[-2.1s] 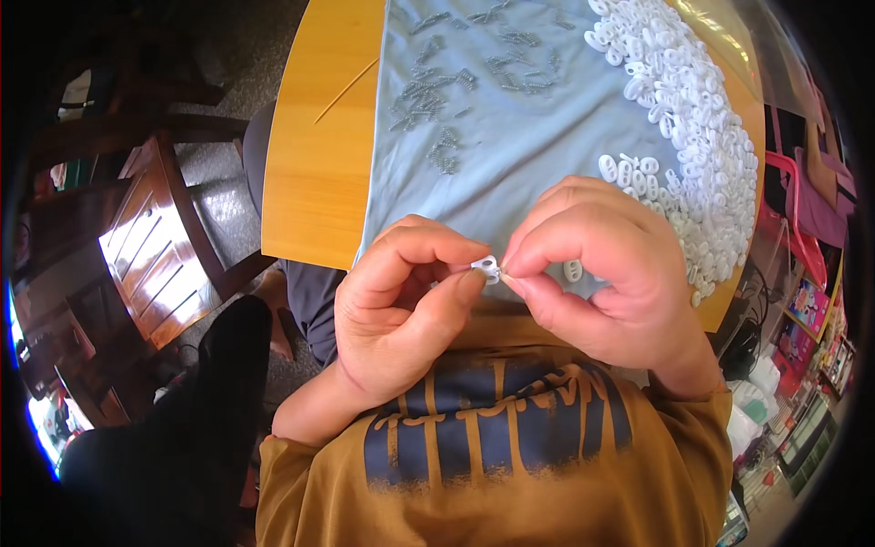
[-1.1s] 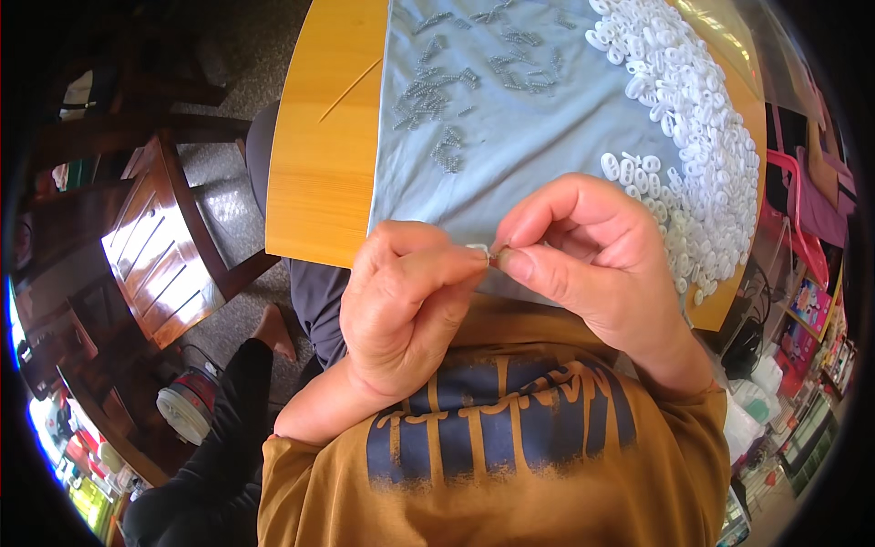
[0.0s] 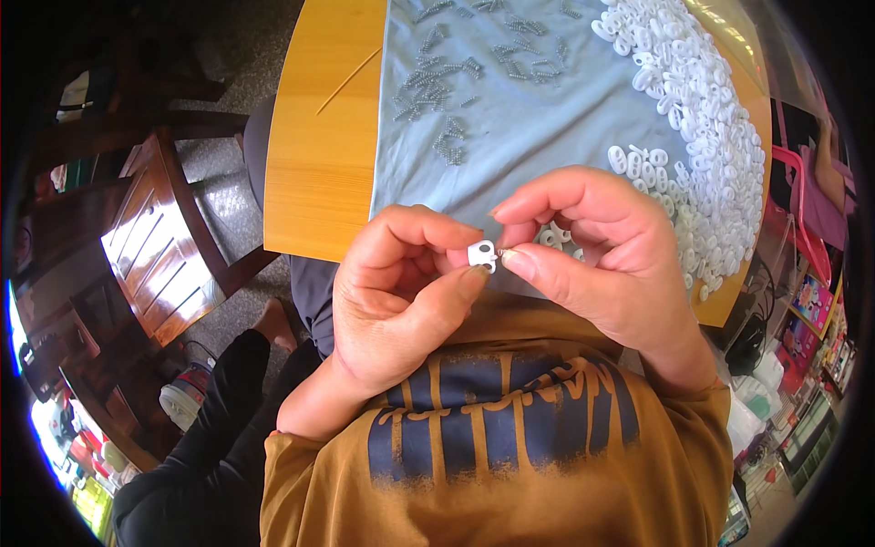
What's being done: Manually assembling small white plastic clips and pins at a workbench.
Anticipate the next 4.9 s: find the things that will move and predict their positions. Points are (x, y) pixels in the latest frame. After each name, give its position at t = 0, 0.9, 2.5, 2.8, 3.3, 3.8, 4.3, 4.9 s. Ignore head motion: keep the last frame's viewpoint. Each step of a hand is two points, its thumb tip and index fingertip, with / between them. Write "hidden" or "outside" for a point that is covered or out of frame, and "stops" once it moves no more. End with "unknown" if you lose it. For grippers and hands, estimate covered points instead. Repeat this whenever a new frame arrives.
small white plastic clip insert: (481, 256) (486, 248) (465, 244) (509, 242) (491, 237) (493, 239) (510, 236) (514, 236)
small metal spring: (499, 253) (501, 249) (482, 240) (527, 237) (509, 228) (512, 230) (530, 230) (530, 233)
white oval two-hole clip shell: hidden hidden (582, 215) (550, 214) (535, 212) (548, 218) (564, 208) (548, 220)
left hand: (479, 279)/(463, 234) (478, 271)/(469, 234) (460, 260)/(443, 225) (501, 264)/(480, 219) (487, 257)/(464, 215) (491, 258)/(469, 221) (506, 252)/(486, 215) (516, 254)/(495, 218)
right hand: (519, 264)/(502, 217) (524, 245)/(513, 232) (585, 232)/(580, 202) (577, 220)/(557, 194) (572, 221)/(541, 183) (573, 225)/(536, 190) (576, 214)/(546, 169) (564, 227)/(554, 197)

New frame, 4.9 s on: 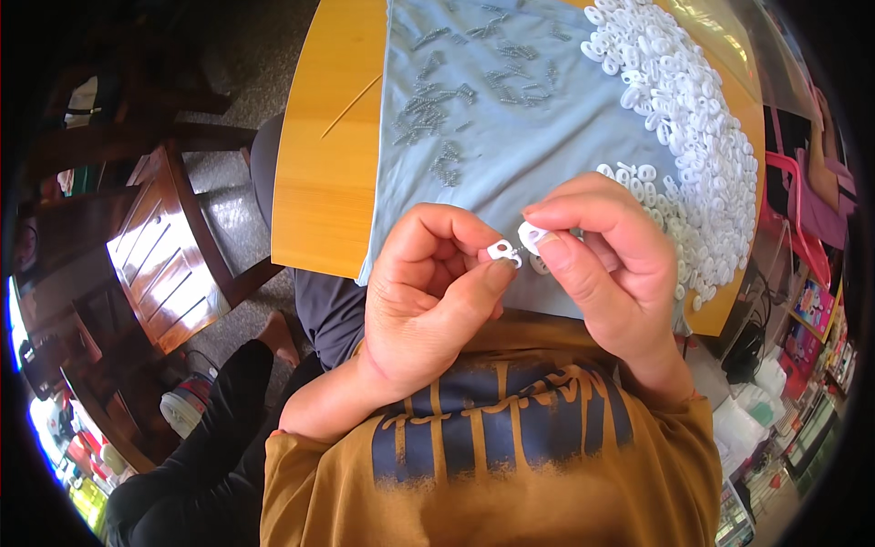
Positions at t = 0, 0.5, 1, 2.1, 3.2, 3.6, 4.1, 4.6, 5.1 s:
small white plastic clip insert: (503, 252) (513, 253) (524, 266) (534, 282) hidden hidden hidden hidden hidden
white oval two-hole clip shell: (533, 237) (524, 233) (529, 248) (538, 274) hidden hidden hidden hidden hidden
left hand: (505, 269)/(486, 235) (500, 278)/(494, 239) (496, 289)/(505, 221) (518, 302)/(511, 263) (545, 158)/(556, 141) (571, 179)/(600, 166) (592, 234)/(636, 219) (608, 234)/(643, 225) (648, 179)/(668, 172)
right hand: (549, 243)/(538, 216) (539, 247)/(529, 217) (532, 288)/(510, 216) (532, 291)/(521, 243) (493, 375)/(480, 358) (496, 385)/(493, 369) (488, 399)/(491, 380) (491, 396)/(497, 381) (486, 396)/(485, 378)

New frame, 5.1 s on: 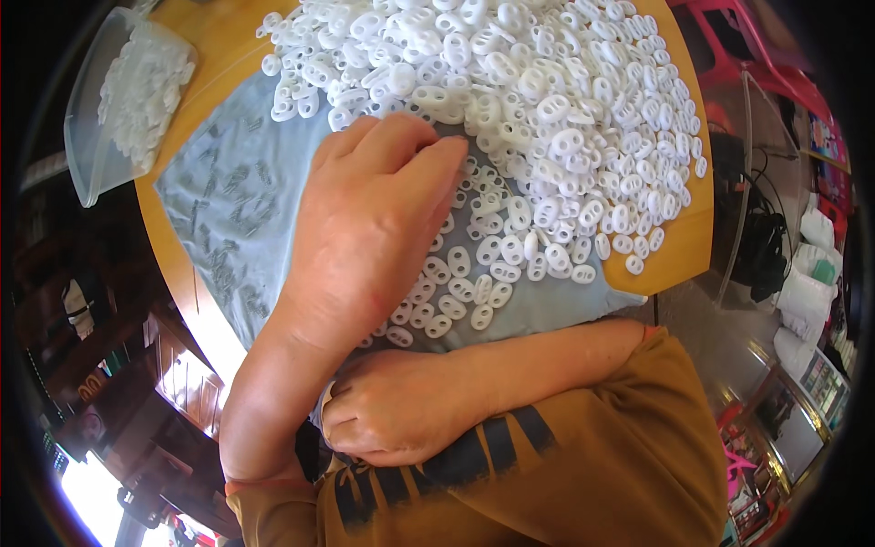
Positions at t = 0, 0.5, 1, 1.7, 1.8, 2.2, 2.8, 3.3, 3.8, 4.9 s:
small white plastic clip insert: hidden (355, 193) (298, 383) (317, 379) (313, 379) (260, 383) (277, 385) (286, 376) (286, 372) (262, 362)
small metal spring: hidden hidden hidden hidden (257, 273) (259, 355) (271, 393) (272, 386) (280, 376) (268, 358)
left hand: (438, 179)/(455, 154) (328, 211)/(330, 190) (297, 390)/(284, 367) (317, 388)/(310, 372) (313, 387)/(306, 371) (258, 395)/(250, 365) (282, 395)/(263, 371) (292, 384)/(270, 367) (291, 380)/(272, 363) (265, 374)/(249, 347)
right hand: (363, 454)/(361, 440) (362, 449)/(369, 434) (355, 423)/(331, 420) (261, 263)/(257, 258) (264, 264)/(260, 256) (274, 354)/(257, 357) (282, 392)/(267, 386) (290, 381)/(267, 389) (299, 374)/(272, 377) (287, 373)/(276, 354)

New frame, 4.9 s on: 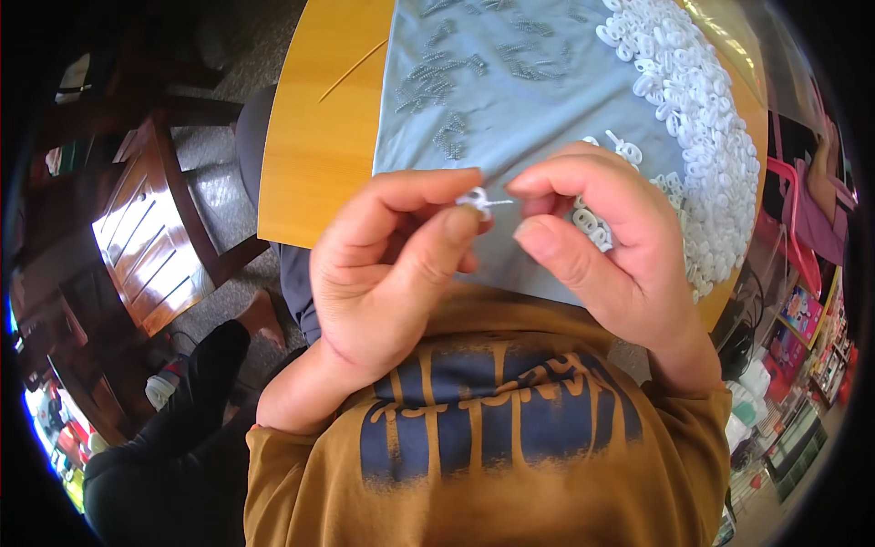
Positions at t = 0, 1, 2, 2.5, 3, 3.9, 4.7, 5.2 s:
small white plastic clip insert: (474, 202) (489, 238) (504, 213) (501, 211) (510, 216) (530, 247) (535, 257) (541, 269)
small metal spring: (500, 202) (513, 237) (522, 207) (516, 205) (520, 202) (534, 222) hidden hidden
white oval two-hole clip shell: hidden (569, 230) (547, 184) (530, 192) (531, 194) (535, 221) (535, 244) (540, 251)
left hand: (462, 221)/(463, 174) (470, 255)/(476, 204) (492, 233)/(485, 191) (488, 229)/(480, 188) (499, 245)/(489, 149) (497, 276)/(496, 168) (509, 283)/(515, 210) (507, 300)/(504, 225)
right hand: (529, 232)/(529, 203) (575, 254)/(576, 210) (578, 212)/(567, 174) (541, 219)/(557, 185) (548, 220)/(553, 188) (536, 266)/(539, 193) (539, 268)/(539, 213) (544, 283)/(542, 226)

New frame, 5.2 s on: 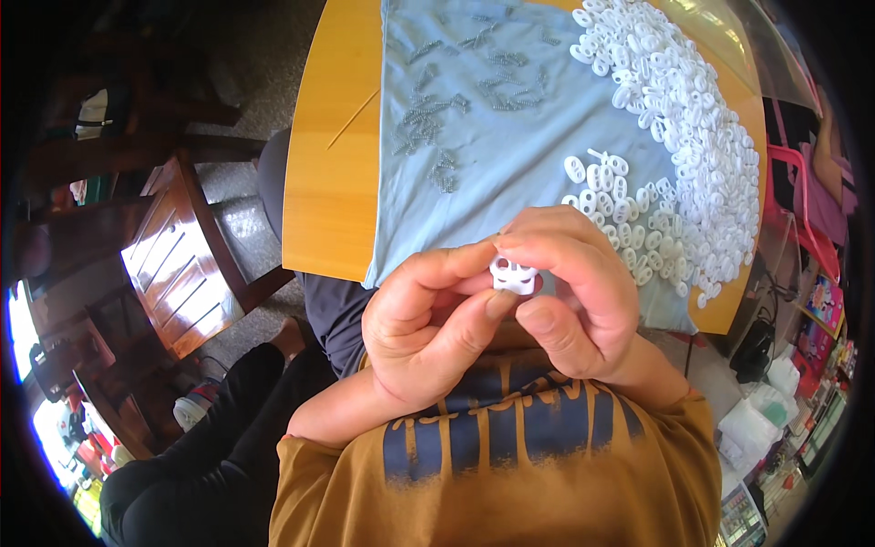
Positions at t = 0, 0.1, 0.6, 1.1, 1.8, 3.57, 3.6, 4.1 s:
left hand: (491, 313)/(479, 248) (492, 318)/(480, 253) (499, 319)/(493, 258) (506, 311)/(497, 258) (502, 313)/(498, 255) (534, 237)/(561, 215) (532, 237)/(558, 216) (555, 189)/(571, 170)
right hand: (519, 296)/(508, 246) (518, 298)/(511, 247) (517, 304)/(512, 255) (516, 300)/(510, 259) (531, 290)/(526, 244) (495, 409)/(494, 395) (494, 407)/(495, 393) (491, 389)/(498, 379)

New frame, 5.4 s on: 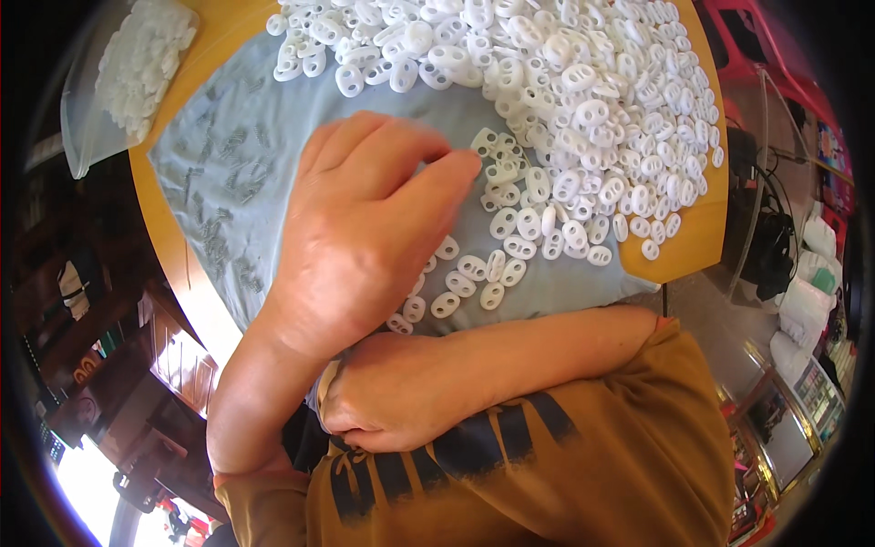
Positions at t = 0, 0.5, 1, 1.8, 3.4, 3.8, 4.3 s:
small white plastic clip insert: hidden hidden (244, 356) (252, 347) (240, 356) (256, 373) (269, 372)
small metal spring: hidden hidden hidden hidden (262, 330) (260, 378) (265, 381)
left hand: (435, 192)/(462, 159) (421, 197)/(415, 188) (234, 357)/(237, 354) (250, 351)/(243, 344) (233, 360)/(231, 355) (247, 381)/(234, 338) (262, 380)/(257, 352)
right hand: (360, 431)/(369, 418) (360, 426)/(354, 418) (318, 359)/(296, 352) (312, 259)/(262, 261) (283, 326)/(261, 332) (279, 379)/(259, 373) (283, 378)/(261, 375)

